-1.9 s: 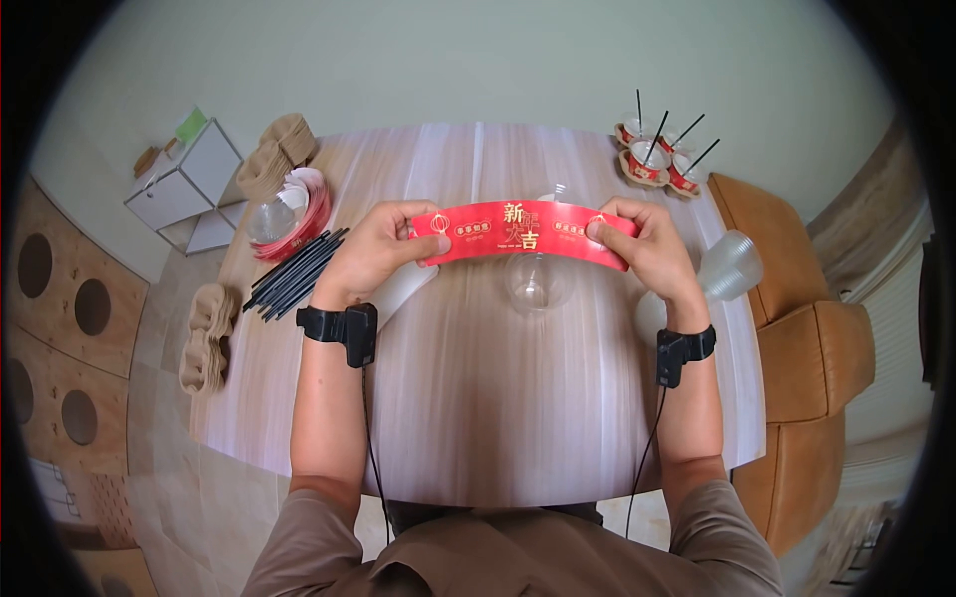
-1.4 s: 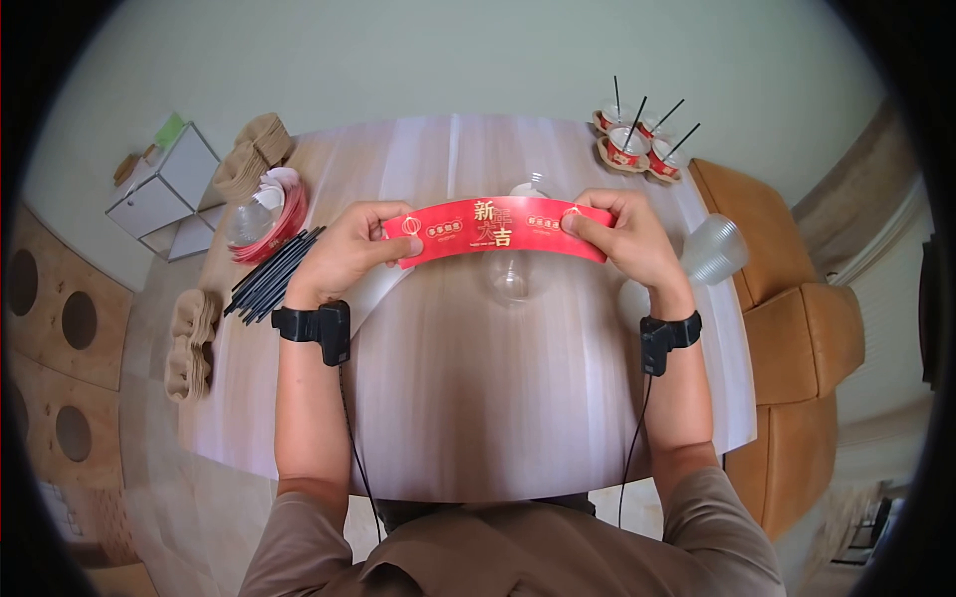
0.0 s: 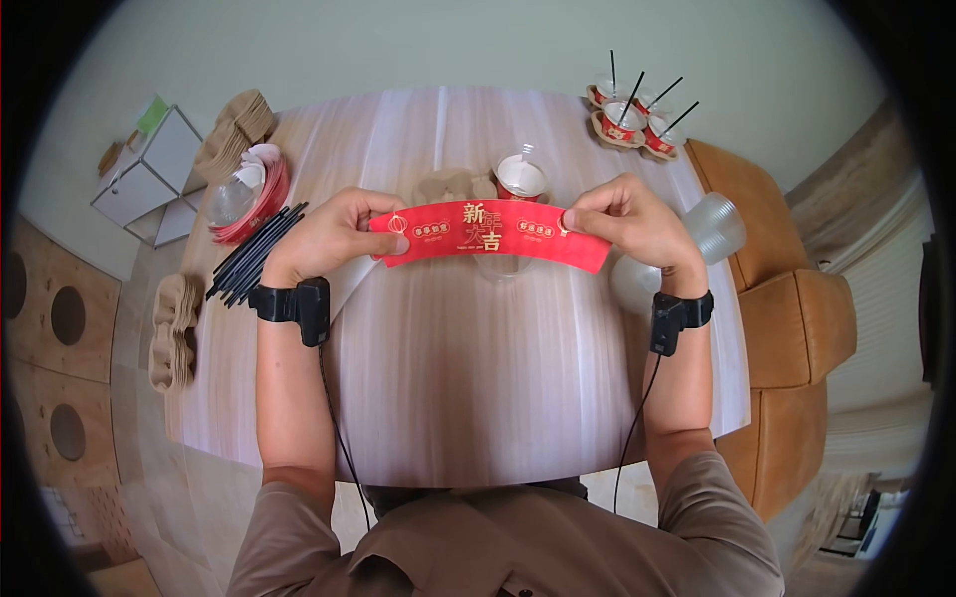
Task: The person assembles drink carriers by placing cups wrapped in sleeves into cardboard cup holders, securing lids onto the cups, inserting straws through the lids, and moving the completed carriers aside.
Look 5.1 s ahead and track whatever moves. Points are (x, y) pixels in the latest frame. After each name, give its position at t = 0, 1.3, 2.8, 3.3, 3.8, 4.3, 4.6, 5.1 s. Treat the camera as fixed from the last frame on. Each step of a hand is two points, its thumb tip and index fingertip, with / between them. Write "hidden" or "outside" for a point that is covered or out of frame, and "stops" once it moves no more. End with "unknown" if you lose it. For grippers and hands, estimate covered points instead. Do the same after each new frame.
red printed cup sleeve: (484, 227) (466, 271) (493, 303) (483, 297) (486, 288) (490, 292) (490, 284) (505, 258)
clear plastic cup: (503, 252) (510, 247) (505, 285) (502, 281) (506, 275) (507, 273) (511, 267) (528, 242)
two-cup cardboard carrier: (472, 191) (472, 191) (472, 191) (472, 191) (472, 191) (472, 191) (482, 196) (542, 283)
clear cup with red sleeve: (521, 176) (521, 176) (521, 176) (521, 176) (521, 176) (521, 176) (521, 176) (579, 274)
left hand: (408, 251)/(414, 243) (417, 263)/(431, 258) (469, 286)/(479, 274) (484, 250)/(478, 266) (491, 241)/(486, 273) (474, 211)/(468, 223) (430, 205)/(421, 181) (480, 269)/(487, 241)
right hand: (568, 220)/(572, 237) (532, 237)/(553, 239) (504, 267)/(497, 257) (503, 262)/(500, 247) (512, 255)/(508, 246) (513, 253)/(512, 247) (515, 248)/(516, 240) (539, 221)/(539, 215)

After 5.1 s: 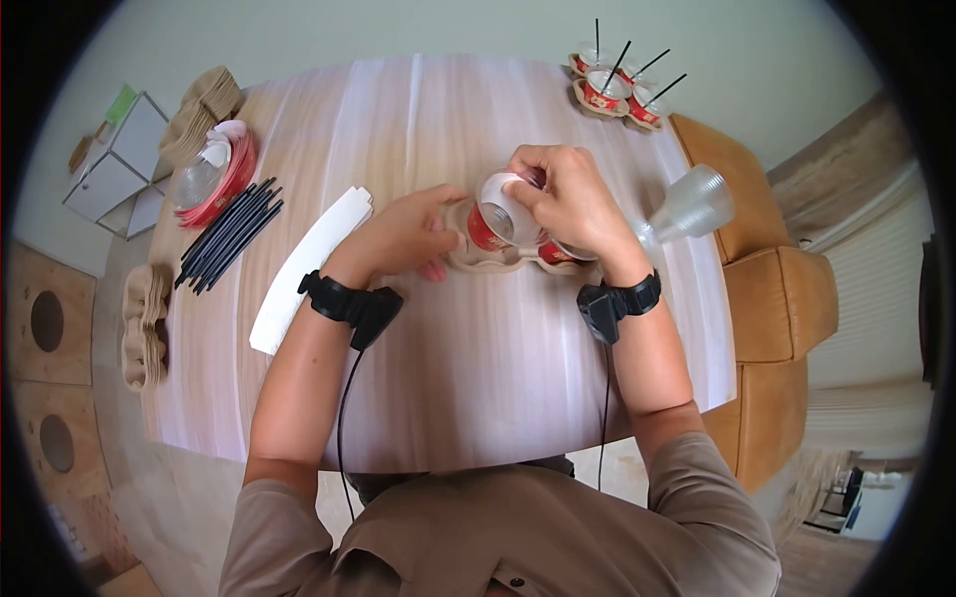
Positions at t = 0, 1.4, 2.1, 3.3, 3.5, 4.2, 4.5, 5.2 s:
red printed cup sleeve: (482, 228) (475, 249) (485, 253) (441, 212) stops
clear plastic cup: (508, 210) (490, 228) (489, 227) (443, 191) stops
two-cup cardboard carrier: (523, 254) (496, 215) stops
clear cup with red sleeve: (562, 245) (529, 189) stops
clear plastic lid: hidden hidden hidden (622, 243) (622, 243) (621, 242) (622, 241) (615, 196)
left hand: (457, 241)/(464, 210) (469, 208)/(485, 210) (497, 227)/(489, 177) (464, 228)/(457, 153) stops
right hand: (520, 189)/(520, 183) (507, 206)/(506, 201) (510, 198)/(512, 194) (609, 284)/(625, 203) (608, 282)/(625, 202) (607, 269)/(629, 210) (608, 270)/(631, 208) (618, 201)/(620, 181)

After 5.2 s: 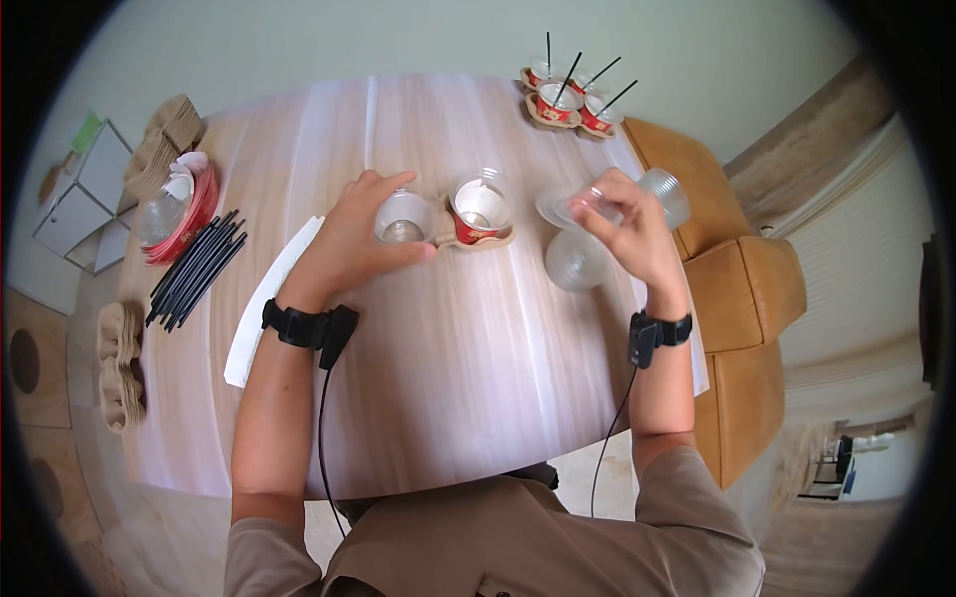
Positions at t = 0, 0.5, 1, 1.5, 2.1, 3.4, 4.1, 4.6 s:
clear plastic lid: (572, 207) (489, 203) (485, 208) stops
left hand: (423, 253)/(410, 178) (446, 242)/(452, 188) (447, 234)/(458, 205) (447, 234)/(458, 209) (447, 233)/(457, 211) (462, 245)/(466, 219) stops
right hand: (575, 212)/(576, 192) (495, 179)/(491, 176) (489, 184)/(486, 186) (483, 185)/(484, 188) (481, 186)/(485, 189) (502, 204)/(501, 204) (507, 192)/(506, 202) (495, 191)/(497, 197)

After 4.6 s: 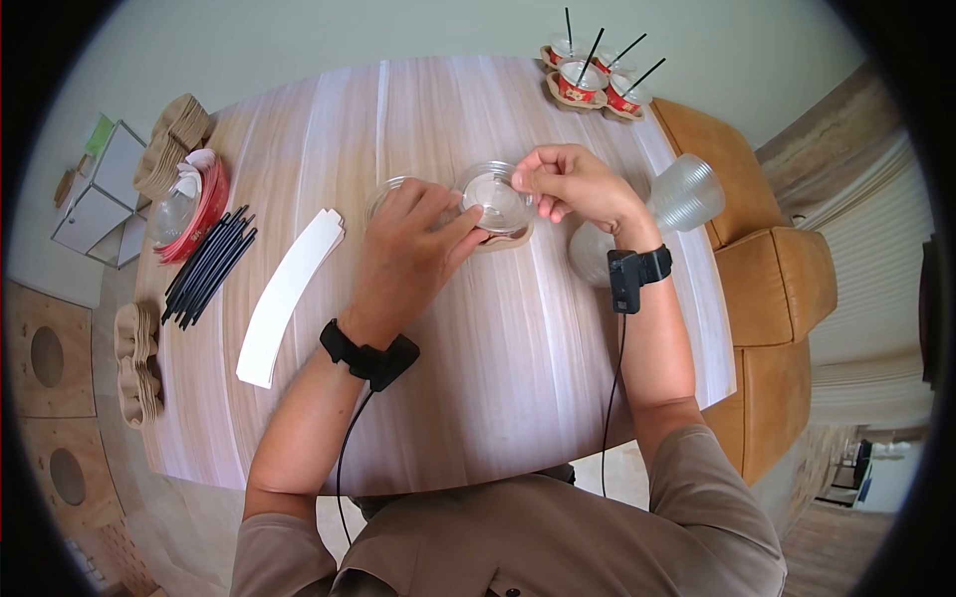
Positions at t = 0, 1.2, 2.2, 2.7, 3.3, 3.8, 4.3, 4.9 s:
clear plastic lid: (596, 251) (604, 250) (603, 245) (612, 236) (596, 193) (377, 177) (389, 201) (401, 216)
left hand: (475, 238)/(478, 212) (409, 257)/(412, 178) (413, 253)/(414, 176) (412, 252)/(414, 175) (412, 249)/(412, 178) (344, 158)/(365, 142) (372, 190)/(382, 163) (385, 217)/(383, 197)
right hand: (511, 179)/(515, 185) (604, 289)/(604, 213) (592, 278)/(610, 208) (625, 229)/(627, 206) (622, 169)/(613, 177) (414, 184)/(387, 170) (451, 175)/(444, 164) (441, 187)/(448, 183)

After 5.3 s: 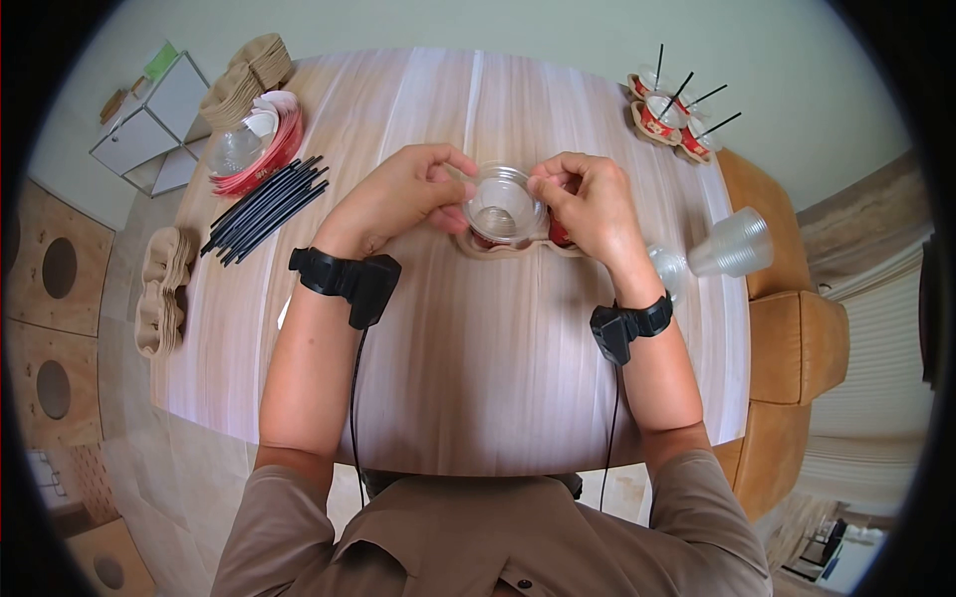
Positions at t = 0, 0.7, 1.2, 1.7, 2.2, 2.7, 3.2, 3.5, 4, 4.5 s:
left hand: (472, 190)/(476, 180) (471, 195)/(483, 179) (468, 202)/(487, 177) (474, 201)/(496, 173) (518, 248)/(517, 169) (520, 250)/(518, 171) (523, 253)/(525, 172) (520, 253)/(527, 174) (391, 226)/(368, 182) (287, 189)/(282, 176)
right hand: (535, 183)/(540, 182) (538, 180)/(539, 175) (534, 186)/(535, 178) (540, 183)/(535, 180) (544, 182)/(535, 177) (536, 205)/(534, 183) (535, 215)/(536, 182) (548, 211)/(542, 187) (568, 248)/(559, 167) (567, 236)/(557, 158)

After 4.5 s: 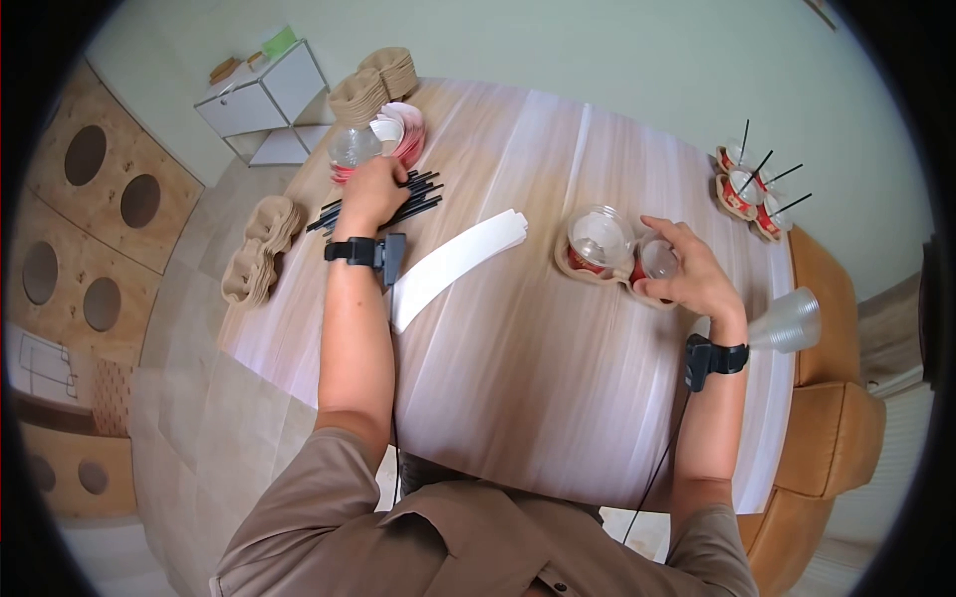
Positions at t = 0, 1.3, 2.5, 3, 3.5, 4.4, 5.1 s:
black straw: hidden (400, 221) (641, 209) (652, 231) (656, 248) stops
left hand: (403, 194)/(400, 182) (412, 226)/(408, 215) (639, 188)/(640, 183) (654, 218)/(649, 216) (658, 240)/(651, 240) (608, 190)/(603, 185) (404, 203)/(406, 200)
right hand: (643, 289)/(646, 219) (644, 275)/(654, 225) (671, 208)/(643, 234) stops

